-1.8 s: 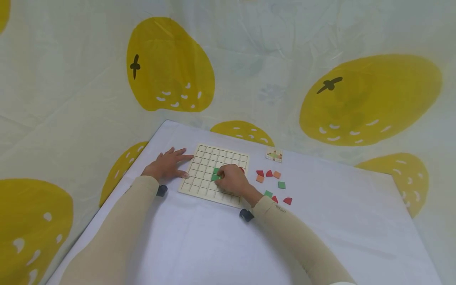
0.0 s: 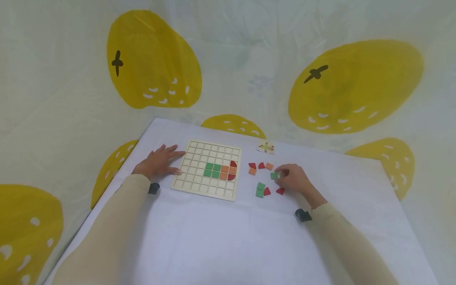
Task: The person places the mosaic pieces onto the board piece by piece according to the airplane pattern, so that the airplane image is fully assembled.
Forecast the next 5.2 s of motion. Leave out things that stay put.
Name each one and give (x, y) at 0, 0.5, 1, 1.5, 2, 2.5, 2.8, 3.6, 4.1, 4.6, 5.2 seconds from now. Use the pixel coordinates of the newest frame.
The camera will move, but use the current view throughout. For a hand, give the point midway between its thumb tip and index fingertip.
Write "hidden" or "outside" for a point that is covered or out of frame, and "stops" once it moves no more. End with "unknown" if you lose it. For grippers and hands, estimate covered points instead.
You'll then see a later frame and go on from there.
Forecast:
green square tile: (274, 176) (274, 177) (274, 177) (270, 176) (262, 175) (255, 173) (250, 173) (237, 171) (229, 170) (219, 169) (212, 167)
right hand: (280, 177) (280, 178) (280, 179) (275, 178) (267, 177) (259, 175) (254, 175) (241, 174) (234, 174) (226, 172) (218, 170)

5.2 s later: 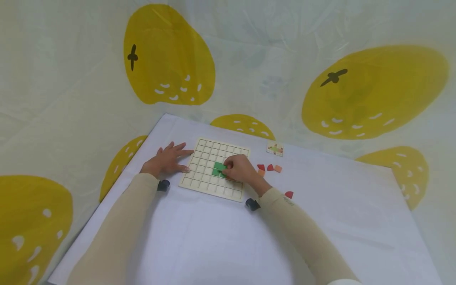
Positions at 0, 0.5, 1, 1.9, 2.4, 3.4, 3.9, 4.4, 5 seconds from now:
green square tile: (222, 167) (217, 166) (213, 165) stops
right hand: (227, 170) (221, 169) (218, 167) (215, 166) (215, 165) (225, 165) (249, 173) (272, 185) (274, 186)

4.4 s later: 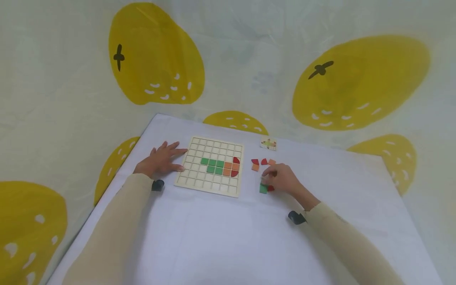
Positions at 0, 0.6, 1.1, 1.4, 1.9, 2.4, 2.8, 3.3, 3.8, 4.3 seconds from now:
green square tile: (263, 180) (263, 180) (262, 179) (259, 178) (252, 175) (247, 174) (242, 173) (234, 172) (227, 170) (219, 170)
right hand: (266, 179) (268, 180) (268, 181) (264, 180) (257, 177) (251, 176) (247, 175) (239, 174) (231, 174) (224, 171)

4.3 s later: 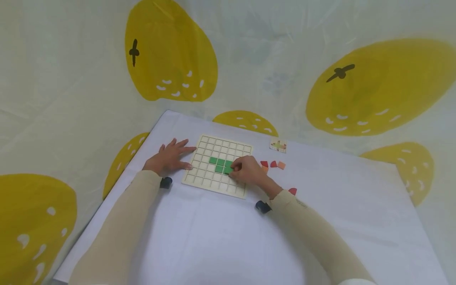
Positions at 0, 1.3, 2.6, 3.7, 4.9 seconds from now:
green square tile: (228, 170) (212, 167) stops
right hand: (233, 172) (217, 170) (216, 169) (277, 192) (270, 192)

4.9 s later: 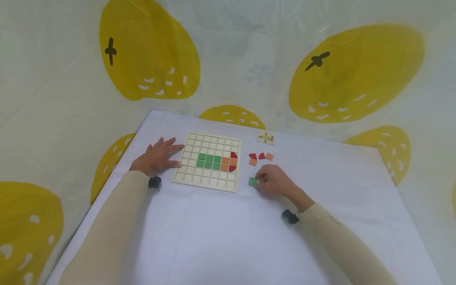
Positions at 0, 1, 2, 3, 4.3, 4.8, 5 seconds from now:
green square tile: (253, 181) (238, 177) (225, 174) (213, 171) (200, 166) (196, 164) (194, 164)
right hand: (259, 183) (243, 177) (230, 176) (218, 172) (206, 167) (203, 166) (201, 165)

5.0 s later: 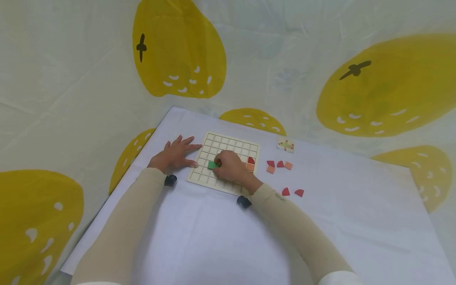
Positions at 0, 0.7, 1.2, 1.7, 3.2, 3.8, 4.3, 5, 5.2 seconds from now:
red quarter-circle tile: (286, 192) (286, 192) (286, 192) (286, 192) (286, 192) (288, 194) (287, 191) (275, 183) (270, 182)
right hand: (219, 168) (216, 166) (215, 166) (214, 166) (279, 180) (293, 194) (293, 193) (281, 185) (276, 184)

